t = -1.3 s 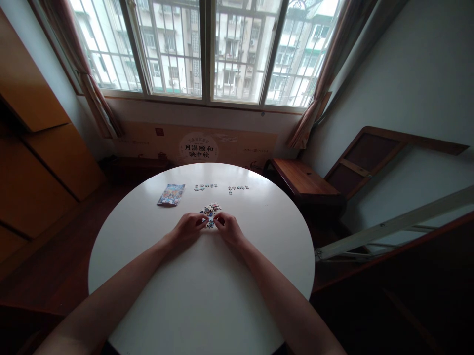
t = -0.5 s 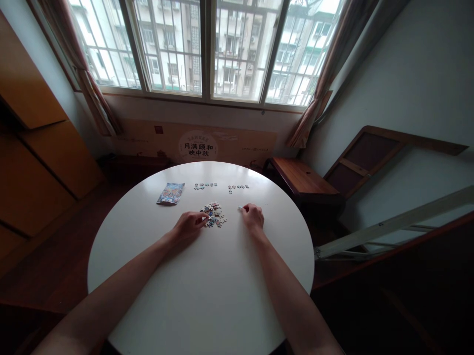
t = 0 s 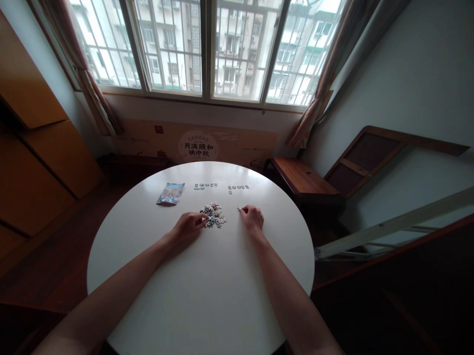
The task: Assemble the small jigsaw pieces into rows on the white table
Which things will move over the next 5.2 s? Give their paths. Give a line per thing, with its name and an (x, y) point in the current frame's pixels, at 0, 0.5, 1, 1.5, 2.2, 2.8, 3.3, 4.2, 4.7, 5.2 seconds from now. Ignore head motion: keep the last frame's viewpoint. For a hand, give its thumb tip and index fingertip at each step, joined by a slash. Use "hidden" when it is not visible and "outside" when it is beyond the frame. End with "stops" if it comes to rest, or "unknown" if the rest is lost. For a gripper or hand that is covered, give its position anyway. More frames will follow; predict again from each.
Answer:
small jigsaw piece: (239, 209) (238, 204) (236, 199) (235, 193) stops
right hand: (241, 209)/(241, 212) (236, 212)/(236, 213) (234, 206)/(236, 199) (235, 198)/(236, 191) (231, 198)/(235, 193) (237, 198)/(237, 192) (227, 214)/(226, 214) (226, 220)/(226, 222) stops

